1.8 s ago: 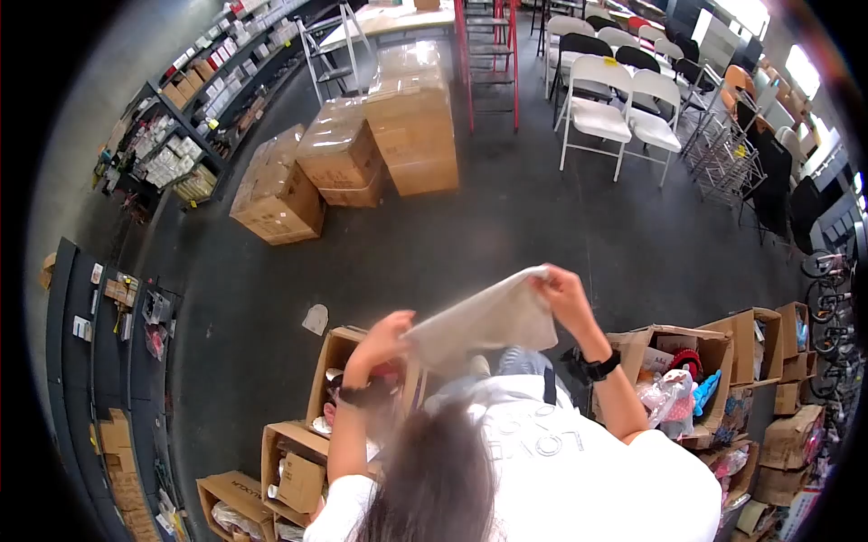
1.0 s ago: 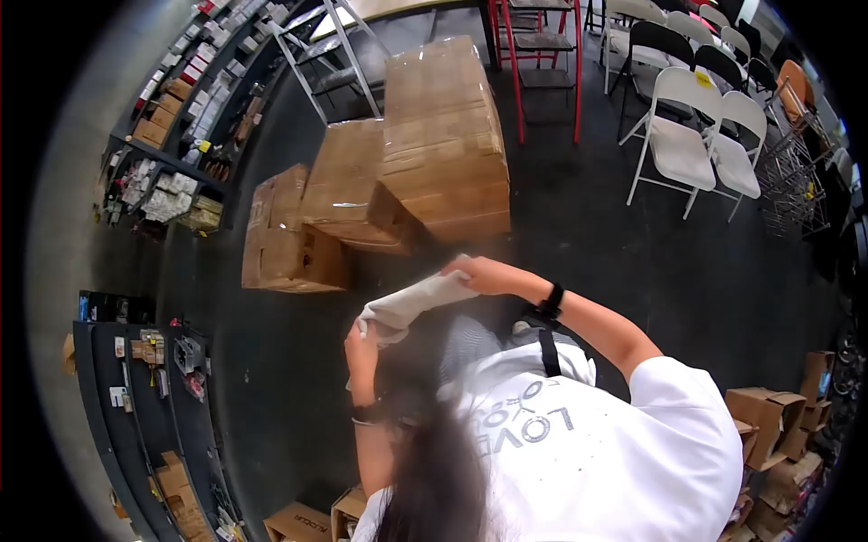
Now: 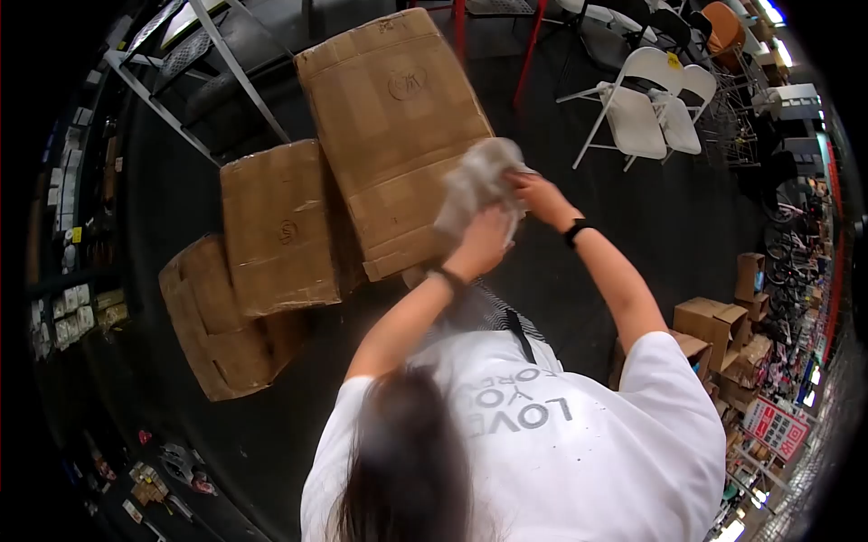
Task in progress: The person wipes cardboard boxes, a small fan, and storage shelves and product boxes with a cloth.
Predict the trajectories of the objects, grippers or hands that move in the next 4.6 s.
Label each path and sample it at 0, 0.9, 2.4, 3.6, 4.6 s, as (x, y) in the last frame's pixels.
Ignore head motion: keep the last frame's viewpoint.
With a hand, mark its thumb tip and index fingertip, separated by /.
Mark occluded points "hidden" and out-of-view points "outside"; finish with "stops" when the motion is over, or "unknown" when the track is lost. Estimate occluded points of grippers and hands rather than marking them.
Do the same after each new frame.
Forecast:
off-white cloth: (481, 187) (328, 218) (354, 90) (522, 148) (318, 235)
left hand: (512, 239)/(509, 217) (344, 270)/(342, 252) (329, 136)/(336, 121) (513, 164)/(519, 155) (315, 275)/(317, 263)
right hand: (524, 198)/(518, 197) (359, 227)/(348, 220) (381, 114)/(373, 110) (552, 140)/(550, 144) (357, 248)/(338, 253)

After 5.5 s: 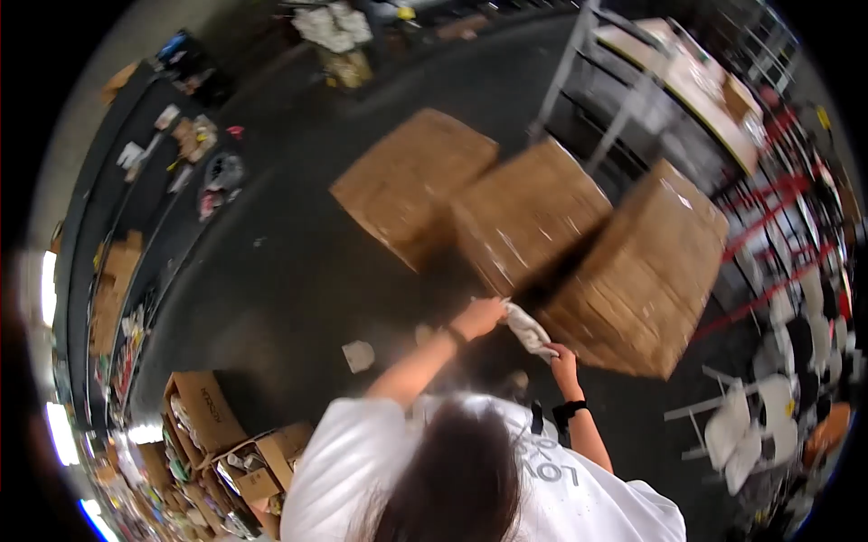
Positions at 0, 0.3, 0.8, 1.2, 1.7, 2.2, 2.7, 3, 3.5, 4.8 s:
off-white cloth: (528, 329) (356, 307) (272, 240) (245, 167) (214, 138) (277, 67) (319, 17) outside outside outside
left hand: (501, 317)/(501, 318) (323, 321)/(331, 315) (236, 248)/(234, 237) (215, 178)/(213, 183) (209, 139)/(214, 145) (254, 71)/(254, 72) (305, 24)/(303, 27) outside/(334, 0) outside outside
right hand: (555, 356)/(546, 344) (392, 285)/(389, 279) (304, 220)/(308, 227) (271, 143)/(269, 151) (211, 135)/(215, 136) (298, 62)/(300, 63) (330, 7)/(335, 5) outside outside outside

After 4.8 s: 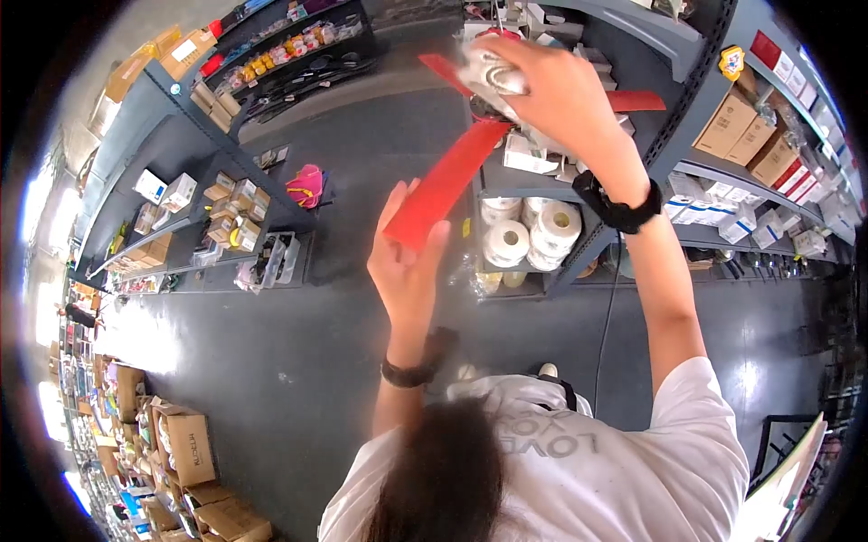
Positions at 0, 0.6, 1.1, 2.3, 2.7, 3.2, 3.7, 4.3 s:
off-white cloth: (496, 79) (582, 71) (629, 135) (493, 94) (577, 202) (478, 203) (388, 165) (437, 59)
small red three-blade fan: (491, 108) (504, 106) (487, 101) (520, 76) (440, 80) (427, 74) (461, 101) (458, 71)
left hand: (440, 222)/(402, 187) (420, 219)/(392, 189) (386, 212)/(366, 188) (495, 238)/(468, 188) (430, 231)/(397, 159) (423, 215)/(432, 195) (383, 114)/(436, 101) (400, 39)/(425, 60)
right hand: (499, 86)/(483, 53) (570, 75)/(574, 44) (623, 104)/(628, 87) (510, 112)/(484, 91) (554, 212)/(578, 203) (486, 232)/(503, 218) (389, 168)/(424, 156) (440, 63)/(450, 33)

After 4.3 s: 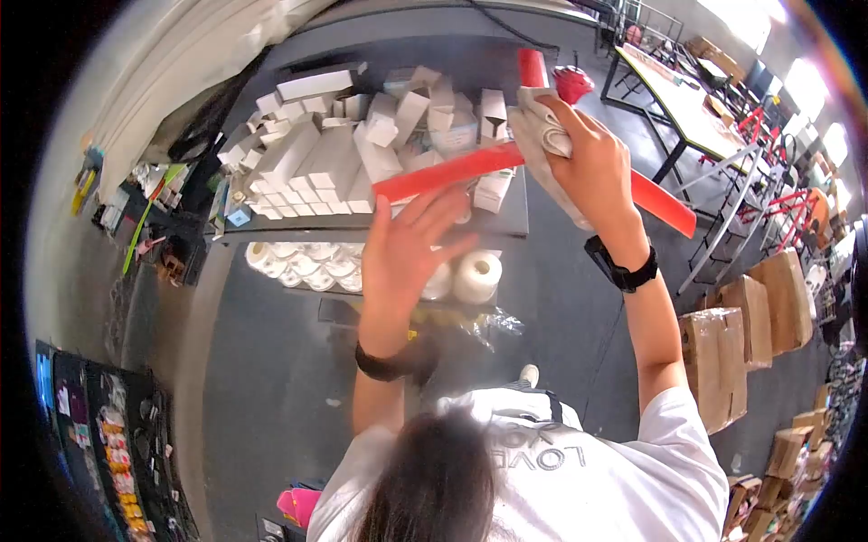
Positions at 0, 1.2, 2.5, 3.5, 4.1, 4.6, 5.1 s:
off-white cloth: (542, 142) (420, 262) (714, 231) (578, 24) outside outside outside
left hand: (376, 197)/(441, 185) (373, 253)/(402, 227) (722, 232)/(717, 223) (570, 32)/(560, 20) outside outside outside
right hand: (551, 143)/(544, 100) (441, 286)/(406, 251) (721, 239)/(713, 226) (578, 6)/(569, 1) outside outside outside

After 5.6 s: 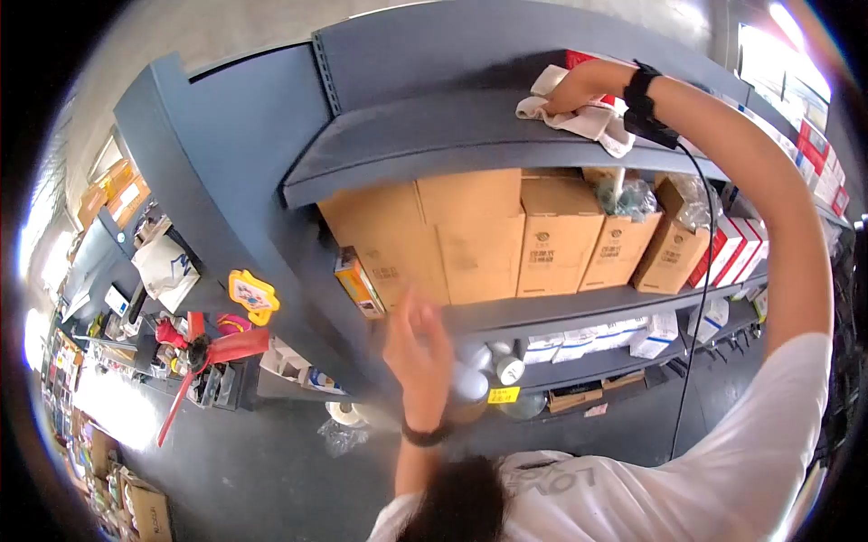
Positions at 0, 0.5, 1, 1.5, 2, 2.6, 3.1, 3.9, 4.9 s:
off-white cloth: (576, 112) (452, 103) (339, 159) (641, 135) (623, 136) (624, 438) (727, 491) (566, 81) (341, 114)
left hand: (420, 313)/(409, 288) (435, 378)/(434, 368) (451, 274)/(458, 259) (488, 419)/(494, 407) (397, 492)/(399, 480) (476, 467)/(481, 461) (537, 432)/(541, 426) (431, 307)/(430, 289) (478, 338)/(483, 329)
right hand: (545, 114)/(561, 121) (425, 102)/(440, 103) (319, 191)/(309, 176) (637, 161)/(635, 138) (589, 150)/(596, 133) (624, 436)/(623, 427) (746, 474)/(739, 479) (559, 39)/(555, 31) (328, 140)/(345, 133)

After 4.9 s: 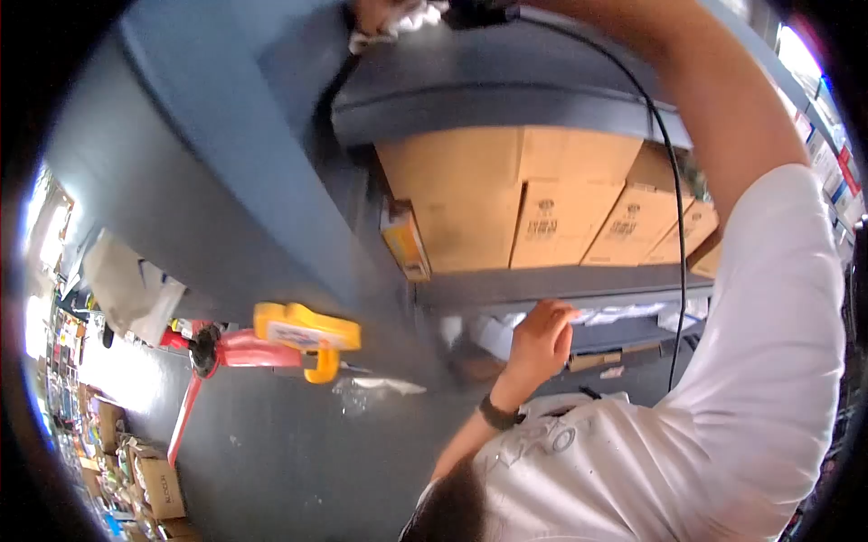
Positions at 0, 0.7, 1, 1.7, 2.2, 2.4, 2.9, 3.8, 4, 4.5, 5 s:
off-white cloth: (400, 23) (535, 78) (737, 262) (780, 311) (791, 328) (828, 280) (798, 259) (802, 262) (801, 265) (824, 289) (824, 299)
red and white product box: (791, 258) (791, 258) (791, 258) (791, 258) (791, 258) (791, 258) (796, 246) (783, 250) (795, 250) (794, 282) (801, 268)
left hand: (567, 325)/(577, 316) (643, 382)/(651, 379) (680, 412)/(685, 410) (734, 401)/(732, 397) (781, 331)/(781, 327) (783, 305)/(785, 300) (813, 249)/(814, 241) (802, 255)/(805, 229) (811, 260)/(818, 232) (816, 279)/(805, 267) (812, 271)/(811, 275)
right hand: (379, 55)/(403, 47) (656, 141)/(647, 127) (736, 306)/(733, 289) (698, 515)/(694, 511) (790, 340)/(795, 332) (821, 293)/(827, 289) (788, 277)/(795, 263) (804, 264)/(801, 256) (805, 268)/(800, 261) (825, 289)/(821, 282) (818, 293)/(822, 285)

